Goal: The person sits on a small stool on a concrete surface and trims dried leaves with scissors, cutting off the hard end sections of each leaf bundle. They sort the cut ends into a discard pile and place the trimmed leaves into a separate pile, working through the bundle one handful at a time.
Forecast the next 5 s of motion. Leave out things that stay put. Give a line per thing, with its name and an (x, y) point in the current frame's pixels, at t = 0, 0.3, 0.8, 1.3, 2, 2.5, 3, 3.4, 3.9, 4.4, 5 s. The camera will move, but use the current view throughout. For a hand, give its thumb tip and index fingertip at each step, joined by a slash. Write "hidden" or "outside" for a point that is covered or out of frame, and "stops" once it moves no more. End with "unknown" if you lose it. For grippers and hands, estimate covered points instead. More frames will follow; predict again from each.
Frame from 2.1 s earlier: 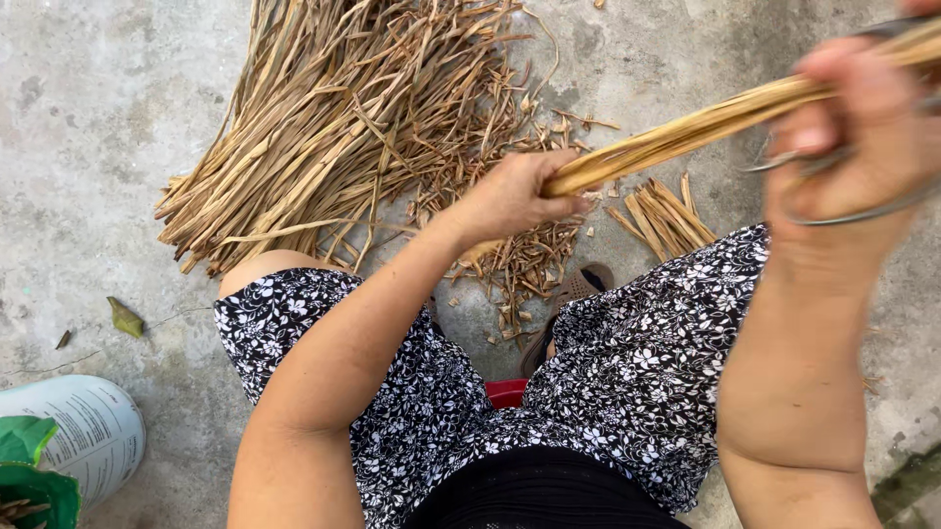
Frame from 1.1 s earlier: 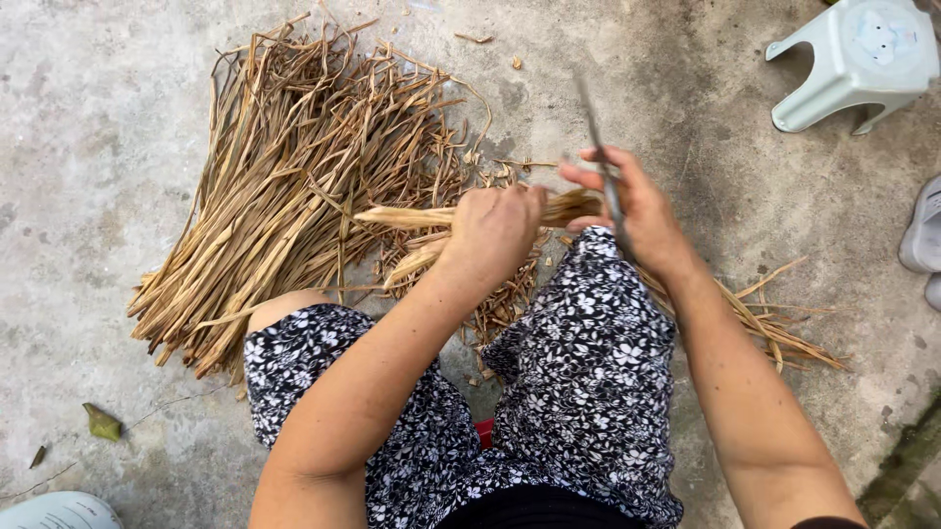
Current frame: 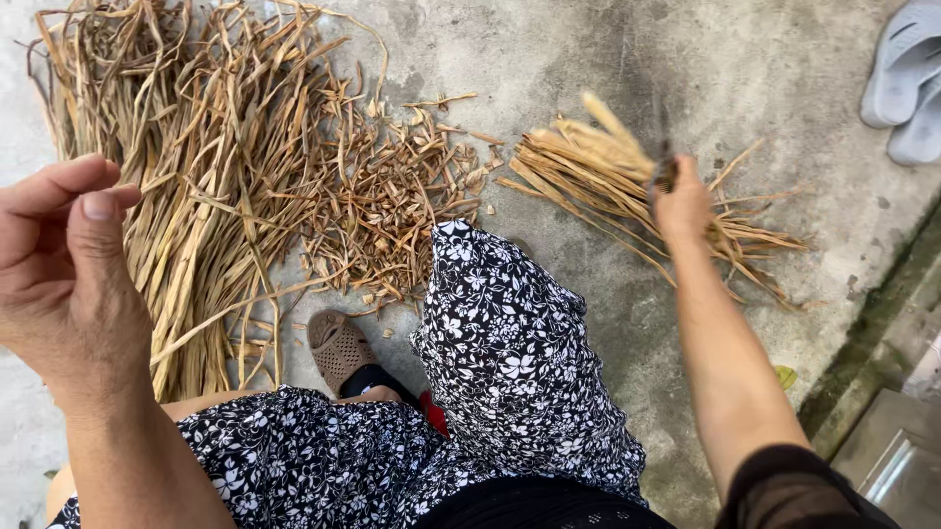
metal scissors: (665, 162) (619, 172) (685, 93) (703, 56) outside outside (455, 193) (422, 210) (387, 317) (489, 197) (521, 195)
handful of dried leaves: (654, 179) (644, 201) hidden hidden hidden hidden hidden hidden hidden hidden hidden
handful of dried leaves: hidden hidden hidden hidden (262, 251) outside (248, 273) (367, 238) (365, 293) (446, 241) (427, 282)
left hand: (96, 196)/(96, 183) (12, 234)/(24, 212) (7, 310)/outside (215, 332)/(178, 310) (276, 300)/(259, 300) outside (44, 269)/(45, 234) (278, 174)/(307, 156) (336, 218)/(401, 211) (402, 309)/(360, 256) (435, 308)/(435, 262)
right hand: (644, 173)/(672, 144) (603, 190)/(628, 159) (653, 114)/(674, 85) unknown

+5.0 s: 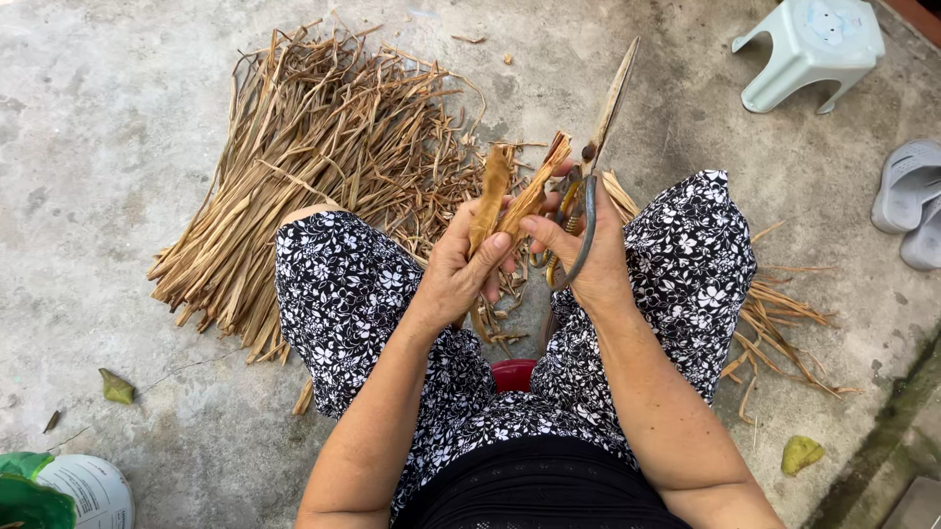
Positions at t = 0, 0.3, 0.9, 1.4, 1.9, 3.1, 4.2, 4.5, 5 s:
metal scissors: (588, 159) (581, 165) (563, 189) (505, 225) (513, 221) (571, 189) (609, 181) (583, 193) (581, 198)
handful of dried leaves: (500, 220) (490, 224) (462, 222) (449, 220) (456, 220) (466, 234) (473, 244) (490, 246) (495, 249)
left hand: (503, 238)/(507, 212) (495, 234)/(506, 225) (481, 231)/(480, 216) (480, 232)/(472, 217) (484, 233)/(479, 219) (495, 242)/(498, 226) (489, 242)/(495, 242) (516, 264)/(507, 251) (517, 258)/(524, 237)
right hand: (526, 222)/(558, 168) (520, 221)/(549, 173) (510, 242)/(535, 183) (473, 280)/(507, 212) (490, 264)/(502, 227) (526, 240)/(542, 200) (556, 224)/(578, 183) (531, 235)/(560, 189) (533, 240)/(552, 190)

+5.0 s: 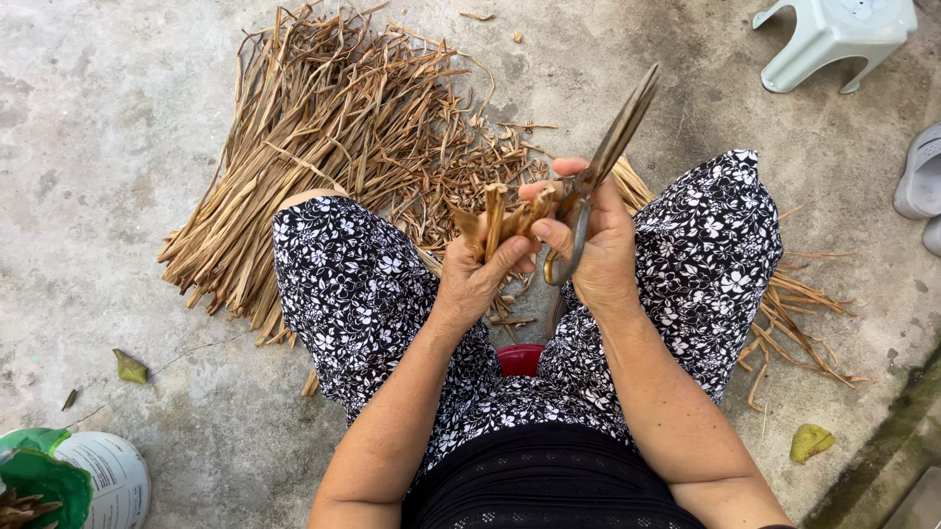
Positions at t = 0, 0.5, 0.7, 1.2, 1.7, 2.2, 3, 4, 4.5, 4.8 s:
metal scissors: (588, 179) (573, 200) (563, 200) (507, 218) (510, 216) (562, 186) (571, 188) (513, 217) (512, 218) (511, 225)
handful of dried leaves: (500, 232) (489, 229) (471, 225) (454, 221) (456, 222) (468, 223) (518, 236) (457, 225) stops
left hand: (522, 242)/(529, 221) (521, 239)/(524, 217) (504, 223)/(500, 201) (480, 210)/(474, 192) (486, 213)/(485, 193) (492, 216)/(499, 197) (546, 258)/(531, 203) (479, 212)/(474, 208) stops
right hand: (539, 223)/(558, 171) (529, 214)/(558, 175) (513, 232)/(549, 168) (478, 279)/(507, 200) (481, 262)/(513, 201) (518, 224)/(539, 186) (530, 220)/(547, 185) (482, 269)/(511, 200) (481, 269)/(511, 203) (483, 262)/(504, 212)

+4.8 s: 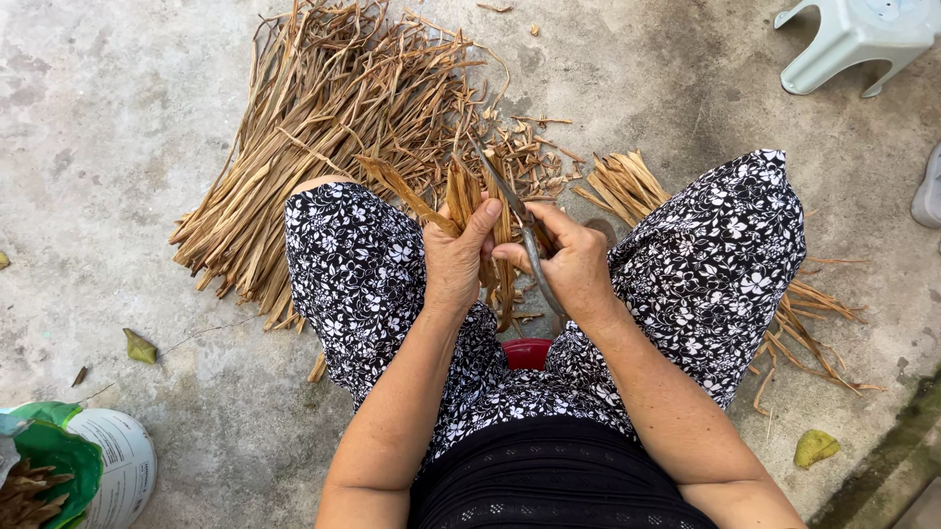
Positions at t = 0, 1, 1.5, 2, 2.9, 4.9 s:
metal scissors: (523, 217) (566, 187) (617, 173) (589, 182) (585, 207) (574, 9)
handful of dried leaves: (468, 217) (499, 219) (501, 220) (509, 221) (465, 206) (548, 26)
left hand: (491, 205)/(489, 202) (516, 213)/(522, 200) (523, 224)/(512, 201) (533, 229)/(530, 215) (489, 214)/(488, 197) unknown
right hand: (494, 254)/(517, 205) (529, 219)/(548, 180) (559, 215)/(586, 174) (544, 222)/(571, 176) (550, 236)/(558, 194) (525, 60)/(536, 27)

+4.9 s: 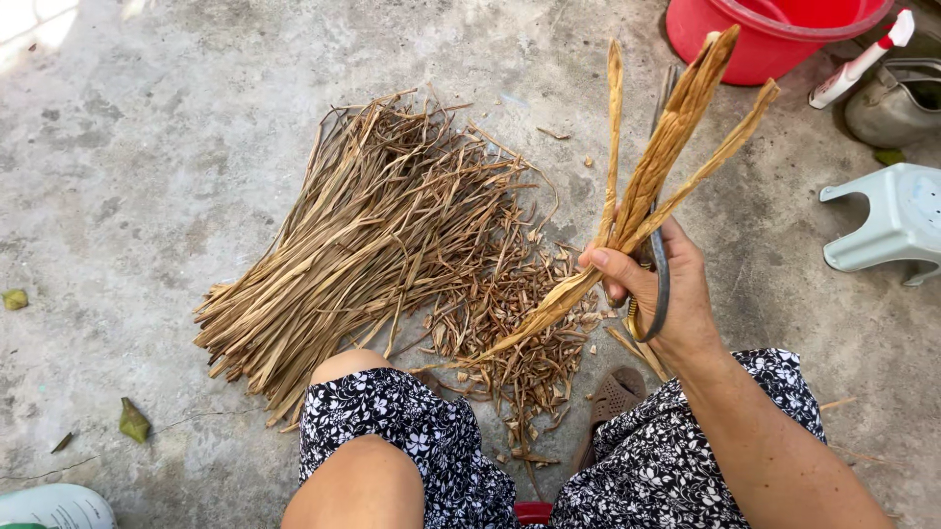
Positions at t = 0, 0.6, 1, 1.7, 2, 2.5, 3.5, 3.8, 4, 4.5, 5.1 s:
metal scissors: (654, 220) (725, 215) (711, 278) (552, 424) (633, 335) (635, 290) (626, 271) (619, 274) (620, 288) (633, 289) (635, 267)
handful of dried leaves: (625, 228) (694, 215) (636, 273) (494, 269) (461, 260) (504, 203) (528, 198) (548, 220) (539, 217) (463, 210) (453, 209)
right hand: (597, 254)/(611, 222) (662, 230)/(693, 193) (620, 290)/(643, 268) (586, 429)/(540, 398) (618, 362)/(617, 304) (613, 341)/(630, 271) (608, 318)/(632, 260) (609, 325)/(623, 265) (604, 331)/(616, 275) (613, 322)/(607, 282) (621, 301)/(606, 259)

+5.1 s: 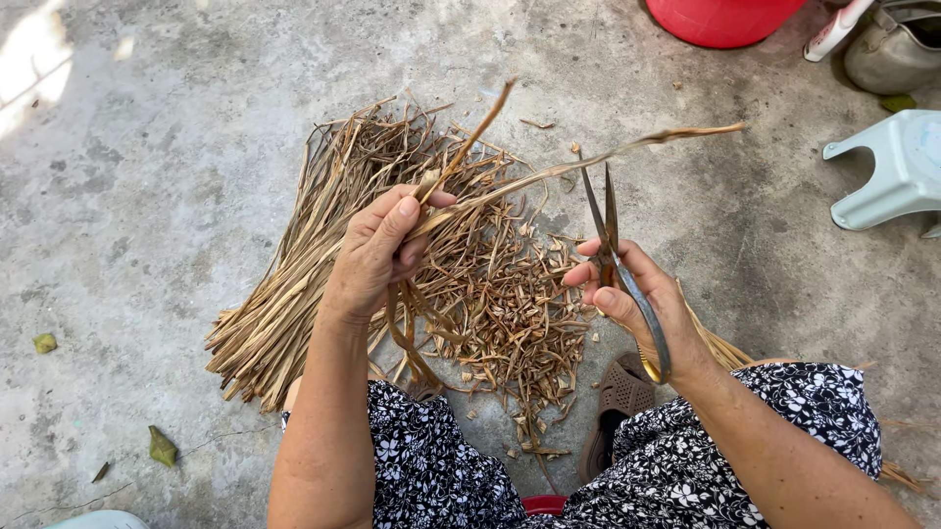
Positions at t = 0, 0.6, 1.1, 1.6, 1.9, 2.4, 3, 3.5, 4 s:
metal scissors: (610, 257) (624, 263) (542, 298) (577, 236) (616, 217) (543, 253) (763, 189) outside outside
handful of dried leaves: (419, 220) (407, 232) (390, 247) (395, 257) (368, 229) (507, 216) (682, 211) (497, 196) (775, 236)
left hand: (411, 198)/(449, 201) (391, 215)/(429, 219) (351, 233)/(396, 236) (362, 243)/(411, 260) (338, 208)/(400, 209) (520, 203)/(541, 208) (584, 320)/(589, 299) (508, 217)/(519, 225) (728, 251)/(749, 237)
right hand: (597, 294)/(584, 251) (610, 296)/(596, 273) (567, 313)/(523, 311) (581, 263)/(554, 252) (601, 239)/(590, 225) (511, 301)/(514, 247) (735, 175)/(753, 156) outside outside

